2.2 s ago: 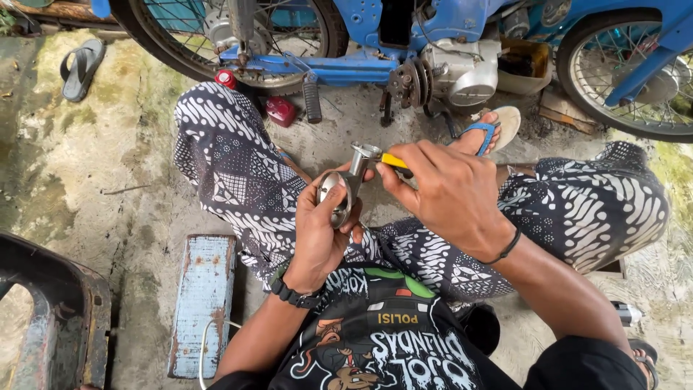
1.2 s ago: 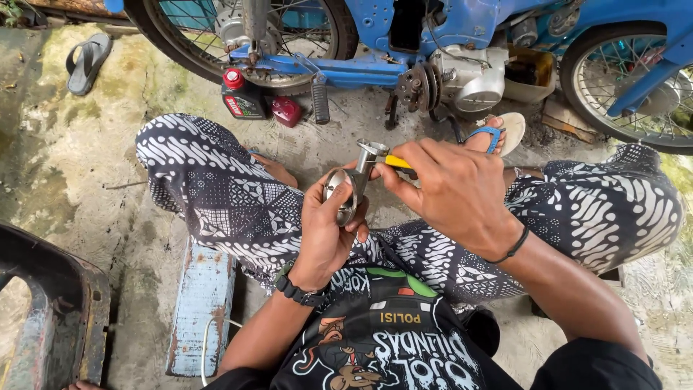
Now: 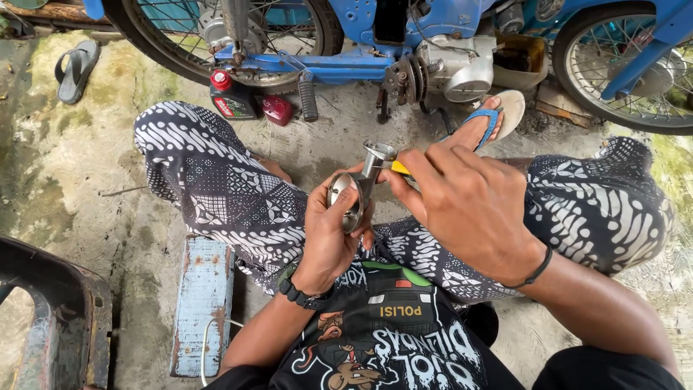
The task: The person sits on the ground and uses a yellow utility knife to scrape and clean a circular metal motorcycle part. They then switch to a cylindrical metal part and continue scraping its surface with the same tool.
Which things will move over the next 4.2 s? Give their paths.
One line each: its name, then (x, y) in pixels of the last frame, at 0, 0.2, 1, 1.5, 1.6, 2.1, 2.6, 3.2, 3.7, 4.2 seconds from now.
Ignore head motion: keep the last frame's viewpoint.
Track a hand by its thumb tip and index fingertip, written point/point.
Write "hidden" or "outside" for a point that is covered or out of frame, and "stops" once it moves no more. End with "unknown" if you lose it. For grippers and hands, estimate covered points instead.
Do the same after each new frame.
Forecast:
yellow utility knife: (403, 168) (407, 160) (408, 167) (400, 170) (398, 163) (392, 174) stops
left hand: (355, 183)/(370, 167) (356, 184)/(370, 171) (355, 190)/(368, 179) (355, 188)/(366, 177) (352, 188)/(364, 179) (352, 187)/(362, 175) (349, 187)/(360, 176) stops
right hand: (384, 165)/(416, 166) (387, 163)/(412, 158) (386, 171)/(408, 166) (378, 169)/(400, 165) (376, 167)/(399, 163) (372, 173)/(397, 170) (372, 168)/(398, 166) (370, 172)/(396, 165) (368, 175)/(394, 167) (370, 169)/(394, 166)

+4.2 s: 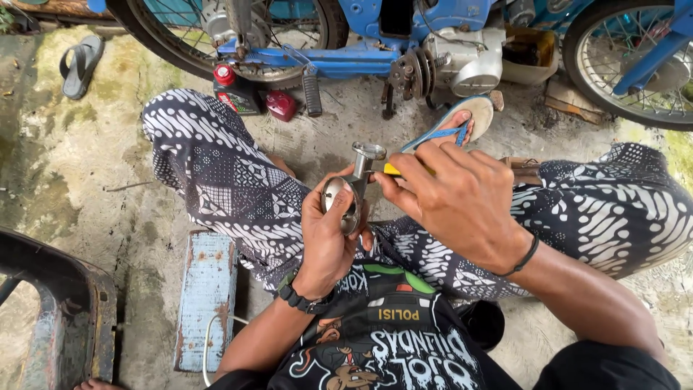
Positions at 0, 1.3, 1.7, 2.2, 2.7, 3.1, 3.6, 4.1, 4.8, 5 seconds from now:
yellow utility knife: (395, 170) (394, 168) (396, 159) stops

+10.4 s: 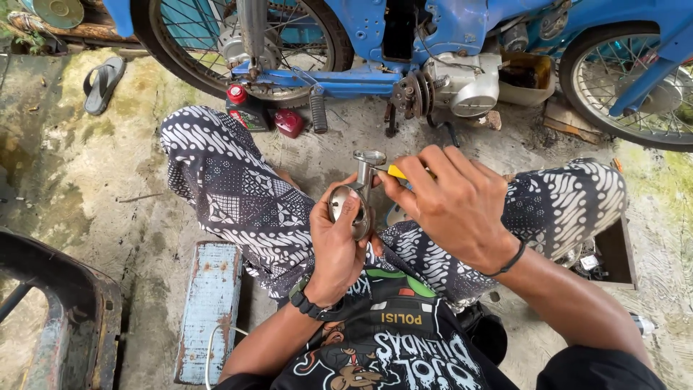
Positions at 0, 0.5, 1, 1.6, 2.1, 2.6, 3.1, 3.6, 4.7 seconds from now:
silver metal motorcycle part: (356, 195) (354, 192) (351, 195) (339, 188) (338, 190) (346, 191) (347, 196) (347, 198) (342, 195)
yellow utility knife: (398, 172) (395, 172) (393, 172) (382, 171) (378, 178) (382, 185) (382, 186) (382, 192) (377, 185)
left hand: (355, 191)/(364, 179) (352, 188)/(361, 175) (350, 191)/(356, 177) (337, 186)/(339, 169) (342, 195)/(341, 165) (347, 198)/(351, 173) (348, 198)/(350, 177) (349, 199)/(351, 179) (344, 193)/(345, 175)
right hand: (379, 166)/(411, 172) (375, 167)/(407, 171) (373, 169)/(404, 167) (368, 178)/(376, 153) (369, 184)/(371, 162) (366, 188)/(377, 166) (365, 188)/(379, 165) (365, 194)/(379, 167) (359, 190)/(371, 167)

